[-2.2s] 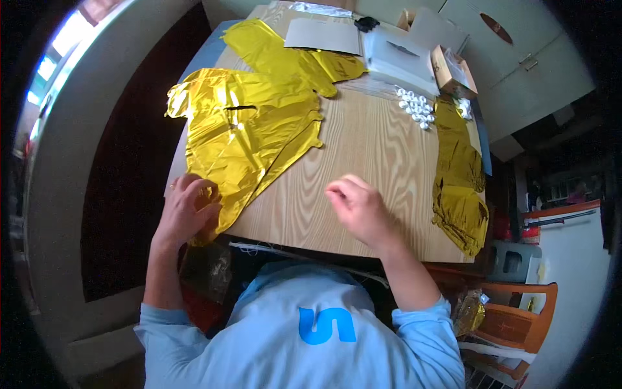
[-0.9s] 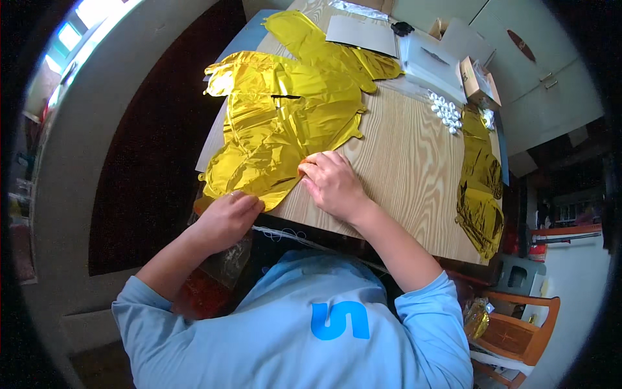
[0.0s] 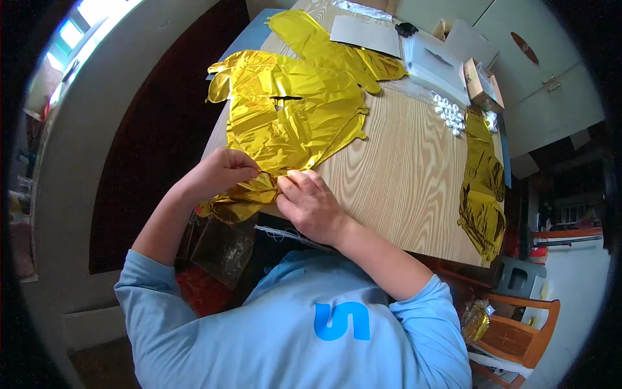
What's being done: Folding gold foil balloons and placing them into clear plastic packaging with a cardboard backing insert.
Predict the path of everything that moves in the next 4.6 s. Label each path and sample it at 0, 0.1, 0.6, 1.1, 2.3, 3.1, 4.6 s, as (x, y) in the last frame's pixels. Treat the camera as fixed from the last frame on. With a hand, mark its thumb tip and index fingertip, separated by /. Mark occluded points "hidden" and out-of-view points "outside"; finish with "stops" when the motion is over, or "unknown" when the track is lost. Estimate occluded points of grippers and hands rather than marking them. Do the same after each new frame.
gold foil letter A balloon: (282, 131) (281, 131) (280, 134) (281, 132) (298, 102) (213, 65) (362, 156)
left hand: (255, 175)/(254, 176) (255, 178)/(257, 177) (256, 178)/(254, 182) (250, 154)/(249, 156) (294, 79)/(290, 71) (103, 2)/(97, 9) (336, 234)/(338, 198)
right hand: (287, 208)/(284, 197) (283, 209)/(278, 196) (274, 210)/(260, 188) (274, 210)/(269, 196) (279, 168)/(288, 157) (292, 146)/(297, 109) (414, 188)/(422, 159)

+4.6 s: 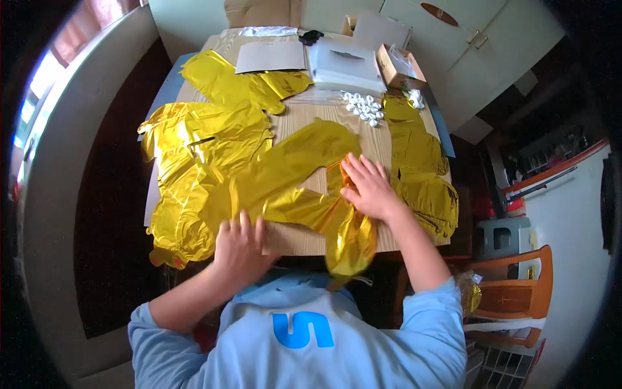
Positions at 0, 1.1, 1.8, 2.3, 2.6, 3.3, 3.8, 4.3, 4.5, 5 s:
gold foil letter A balloon: (282, 175) (275, 204) stops
gold foil letter F balloon: (420, 165) (413, 172) (547, 211) (390, 179) (320, 217) (325, 226) (351, 184) (322, 181) (319, 174) (319, 174)
left hand: (273, 255)/(264, 222) (377, 159)/(380, 151) (405, 157)/(404, 130) (349, 177)/(375, 181) (290, 108)/(316, 126) (312, 109)/(331, 140) (310, 122)/(301, 94) (284, 168)/(287, 146) (278, 118)/(278, 106) (274, 104)/(267, 106)
right hand: (342, 190)/(345, 160) (414, 141)/(416, 143) (555, 185)/(551, 180) (361, 115)/(365, 124) (308, 156)/(314, 158) (311, 187)/(320, 185) (319, 166)/(326, 146) (312, 166)/(313, 143) (317, 160)/(320, 141) (304, 121)/(304, 113)

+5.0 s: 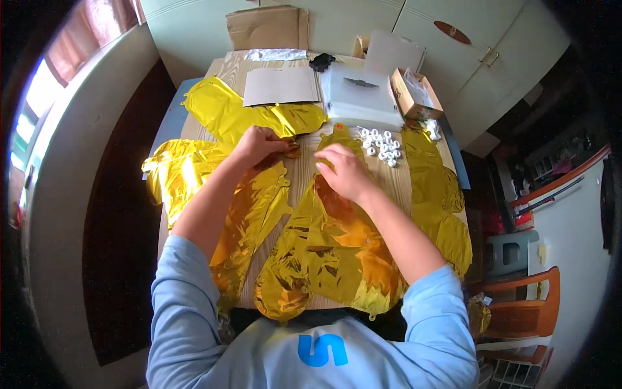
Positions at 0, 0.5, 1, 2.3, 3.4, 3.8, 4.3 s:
gold foil letter L balloon: (243, 119) (246, 120) (247, 119) (241, 109) (220, 101) (188, 40) (297, 89)
left hand: (285, 144)/(276, 145) (278, 147)/(281, 140) (284, 152)/(286, 150) (269, 109)/(259, 110) (185, 51)/(185, 48) (184, 11)/outside (283, 206)/(299, 188)
right hand: (319, 166)/(318, 156) (299, 145)/(294, 138) (299, 137)/(295, 134) (284, 140)/(282, 138) (271, 147)/(282, 123) (274, 122)/(292, 93) (337, 61)/(336, 52)

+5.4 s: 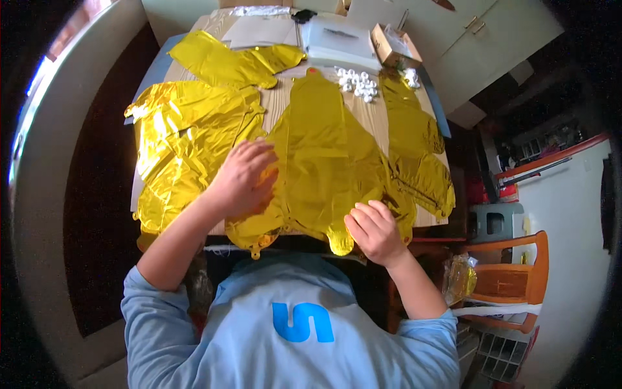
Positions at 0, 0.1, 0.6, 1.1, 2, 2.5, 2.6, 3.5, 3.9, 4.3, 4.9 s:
gold foil letter F balloon: (355, 175) (355, 175) (355, 175) (360, 201) (346, 198) (328, 198) (328, 197) (331, 206) stops
left hand: (274, 178)/(276, 158) (281, 177)/(283, 155) (293, 193)/(299, 172) (310, 196)/(321, 175) (322, 202)/(338, 181) (300, 202)/(340, 179) (301, 202)/(339, 180) (326, 190)/(348, 165) (329, 201)/(351, 180) (327, 200)/(350, 181) (321, 167)/(329, 150)
right hand: (354, 228)/(352, 218) (352, 229)/(350, 219) (356, 264)/(360, 246) (376, 237)/(366, 241) (342, 237)/(347, 231) (354, 218)/(354, 199) (347, 219)/(348, 198) (342, 220)/(343, 194) (353, 229)/(347, 210) (349, 243)/(343, 228) (369, 181)/(365, 163)

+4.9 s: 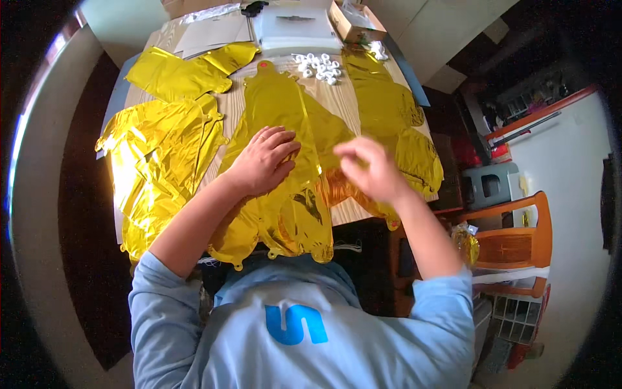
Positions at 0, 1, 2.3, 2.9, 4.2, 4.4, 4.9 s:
gold foil letter A balloon: (248, 214) (248, 214) (248, 214) (248, 214) (290, 184) (283, 184) (283, 184)
gold foil letter L balloon: (301, 136) (302, 135) hidden (304, 147) (301, 157) (302, 155) (295, 161)
left hand: (291, 163)/(297, 144) (291, 164)/(296, 146) (236, 191)/(236, 165) (304, 184)/(302, 137) (278, 184)/(291, 146) (279, 182)/(292, 145) (310, 143)/(322, 120)
right hand: (343, 170)/(335, 152) (315, 140)/(310, 120) unknown

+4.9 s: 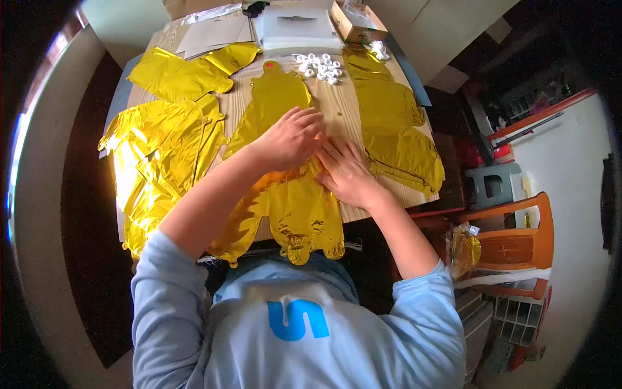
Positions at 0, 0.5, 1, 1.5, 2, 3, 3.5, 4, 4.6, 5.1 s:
gold foil letter A balloon: (282, 185) (282, 185) (249, 189) (287, 171) (296, 172) (293, 157) stops
gold foil letter F balloon: (303, 180) (303, 180) (303, 180) (293, 172) (298, 171) (295, 156) stops
printed cardboard insert: (216, 31) (216, 31) (216, 31) (216, 31) (216, 31) (216, 31) (216, 31) (209, 34) (207, 29) (265, 80)
left hand: (311, 143)/(322, 120) (308, 124)/(312, 102) (222, 252)/(237, 270) (296, 243)/(298, 233) (275, 192)/(276, 160) (259, 141)/(251, 115) (283, 168)/(265, 130) (214, 124)/(205, 100) (217, 129)/(209, 105) (261, 216)/(261, 173)
right hand: (318, 175)/(317, 143) (321, 194)/(318, 156) (320, 197)/(315, 161) (325, 194)/(315, 162) (329, 186)/(316, 161) (283, 215)/(276, 196) (290, 179)/(289, 144) (229, 43)/(238, 28) (228, 35)/(232, 36) (295, 126)/(292, 124)

